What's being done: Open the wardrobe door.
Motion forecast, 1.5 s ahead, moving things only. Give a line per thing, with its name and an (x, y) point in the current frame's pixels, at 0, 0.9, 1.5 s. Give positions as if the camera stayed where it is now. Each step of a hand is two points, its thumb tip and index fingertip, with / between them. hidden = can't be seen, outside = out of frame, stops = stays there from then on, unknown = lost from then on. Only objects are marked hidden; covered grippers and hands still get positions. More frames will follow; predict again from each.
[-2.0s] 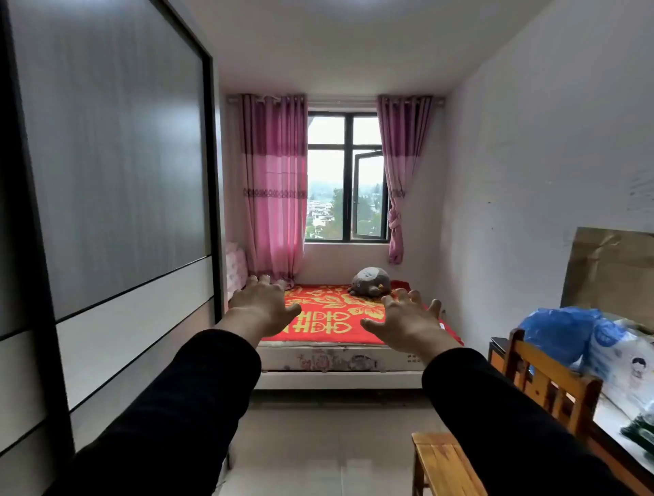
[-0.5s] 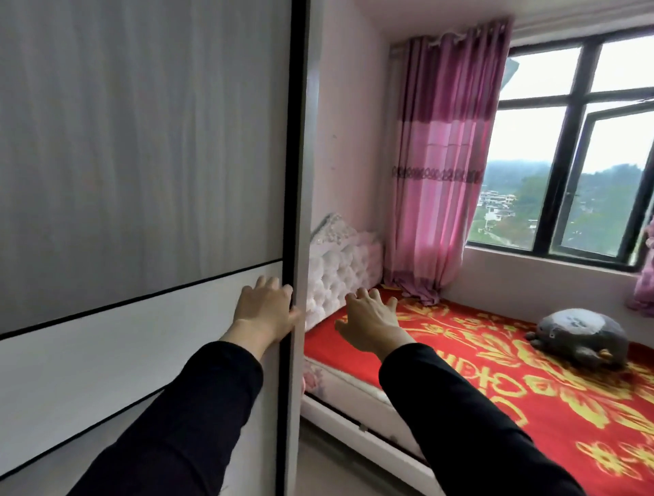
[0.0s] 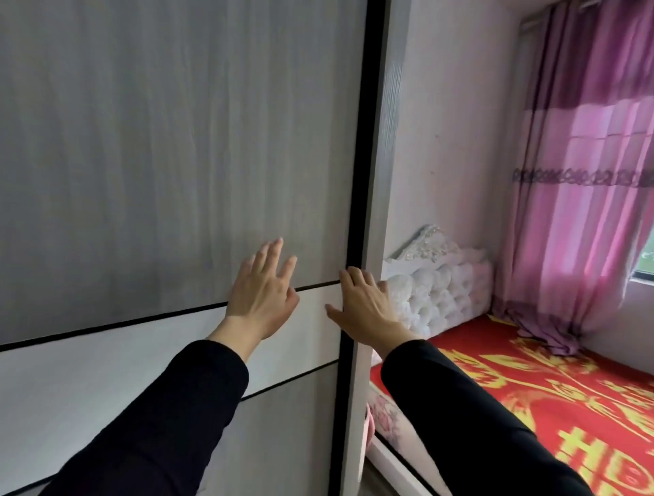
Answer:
grey sliding wardrobe door with white stripe: (184, 235) (157, 250) (133, 269)
left hand: (289, 284)/(289, 253) (233, 285)/(226, 254) (189, 294)/(185, 259)
right hand: (324, 303)/(340, 270) (279, 283)/(275, 242) (247, 289)/(241, 246)

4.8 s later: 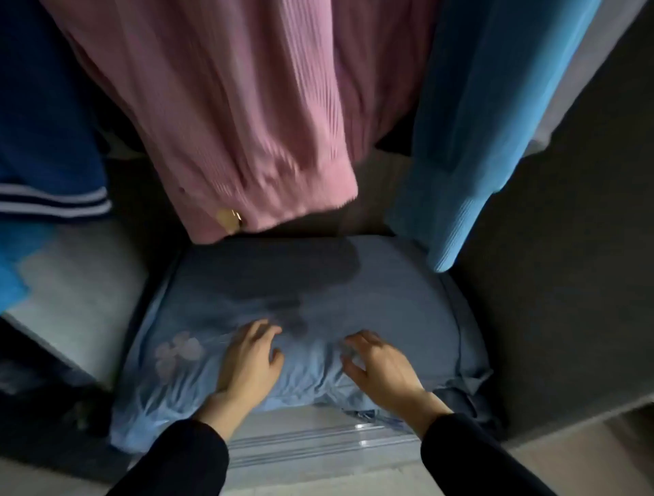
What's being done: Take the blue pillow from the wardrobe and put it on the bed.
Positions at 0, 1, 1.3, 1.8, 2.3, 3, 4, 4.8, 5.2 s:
blue pillow: (307, 322) (307, 323) (306, 329) (353, 465) hidden hidden hidden outside outside
left hand: (275, 356)/(277, 335) (254, 307)/(255, 308) (241, 303)/(241, 311) (192, 354)/(194, 368) unknown
right hand: (344, 357)/(342, 342) (360, 305)/(361, 302) (377, 310)/(378, 300) (423, 323)/(426, 302) unknown

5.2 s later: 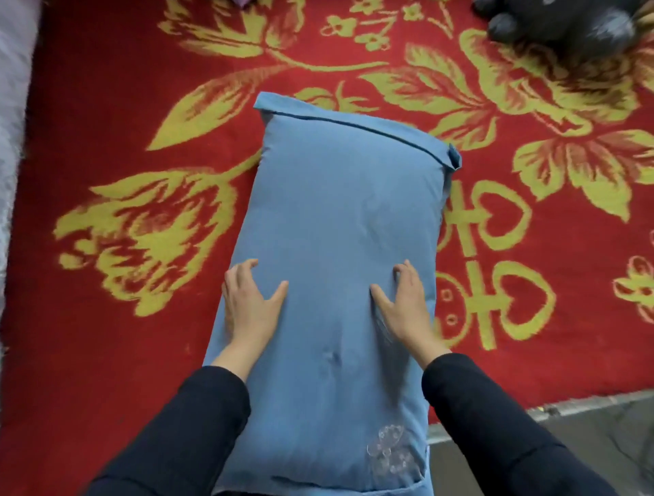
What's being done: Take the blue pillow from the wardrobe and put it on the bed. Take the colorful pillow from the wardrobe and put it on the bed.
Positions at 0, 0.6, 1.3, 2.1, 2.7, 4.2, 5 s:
blue pillow: (332, 291) (330, 292) (203, 263) (102, 67) (99, 79) stops
left hand: (284, 281)/(256, 261) (274, 318)/(241, 306) (82, 229)/(49, 177) outside (57, 136)/(38, 112) outside outside
right hand: (373, 288)/(393, 271) (380, 331)/(394, 316) (254, 242)/(285, 212) (116, 28)/outside (131, 147)/(130, 110) outside outside

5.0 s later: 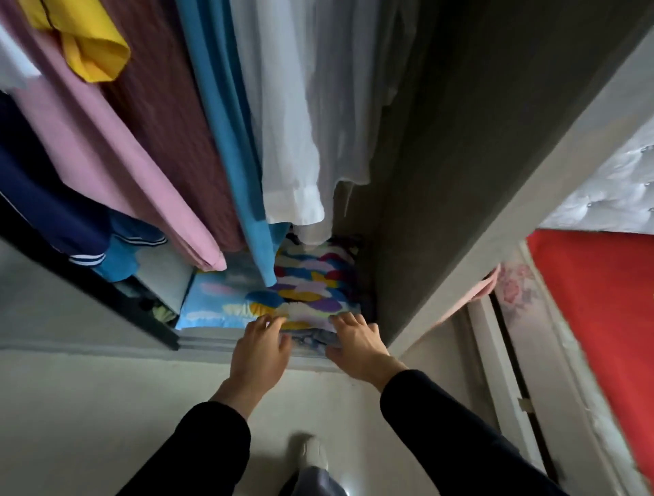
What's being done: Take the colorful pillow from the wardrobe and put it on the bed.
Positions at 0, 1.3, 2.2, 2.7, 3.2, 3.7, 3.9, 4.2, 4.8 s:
colorful feather-pattern pillow: (276, 291) (271, 286) (280, 319) (279, 316) (268, 327) (216, 395) (188, 451) outside outside
left hand: (285, 331)/(284, 317) (257, 312)/(253, 294) (267, 324)/(261, 299) (259, 306)/(257, 309) (238, 312)/(236, 318) (170, 358)/(162, 366) (157, 389)/(143, 400) (232, 464)/(215, 474) outside
right hand: (327, 343)/(331, 317) (293, 308)/(294, 294) (296, 313)/(311, 291) (303, 305)/(306, 301) (297, 306)/(296, 296) (251, 366)/(259, 352) (224, 426)/(262, 407) outside outside

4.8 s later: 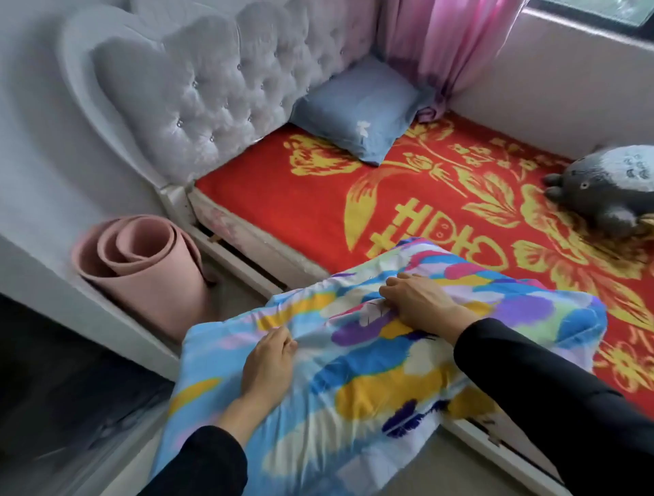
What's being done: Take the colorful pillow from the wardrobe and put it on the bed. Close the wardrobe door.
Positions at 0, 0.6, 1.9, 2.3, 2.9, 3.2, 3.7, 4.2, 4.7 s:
colorful feather-pattern pillow: (353, 363) (316, 177) (319, 174) (292, 137) (279, 156) (284, 151) stops
left hand: (291, 340)/(286, 351) (308, 176)/(307, 179) (297, 161)/(296, 166) (262, 122)/(262, 123) (254, 181)/(251, 170) (265, 176)/(257, 160) (253, 207)/(235, 191) outside unknown
right hand: (395, 298)/(391, 301) (373, 172)/(370, 164) (351, 217)/(358, 215) (323, 173)/(330, 172) (297, 190)/(313, 186) (291, 179)/(302, 173) (279, 210)/(281, 202) (57, 398)/(58, 365) unknown

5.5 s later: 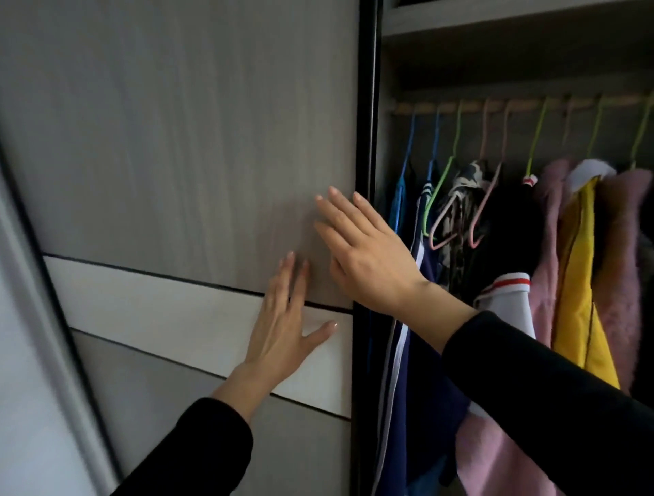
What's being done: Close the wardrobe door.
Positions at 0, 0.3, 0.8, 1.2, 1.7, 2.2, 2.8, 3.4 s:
grey sliding wardrobe door with white stripe: (199, 240) (210, 204) (240, 234) (324, 253) (533, 280) outside outside outside
left hand: (340, 321)/(304, 258) (350, 332)/(309, 263) (375, 336)/(331, 264) (471, 357)/(421, 276) outside/(605, 302) outside outside outside
right hand: (340, 253)/(325, 224) (351, 246)/(324, 209) (377, 241)/(355, 209) (495, 257)/(463, 217) outside outside outside outside

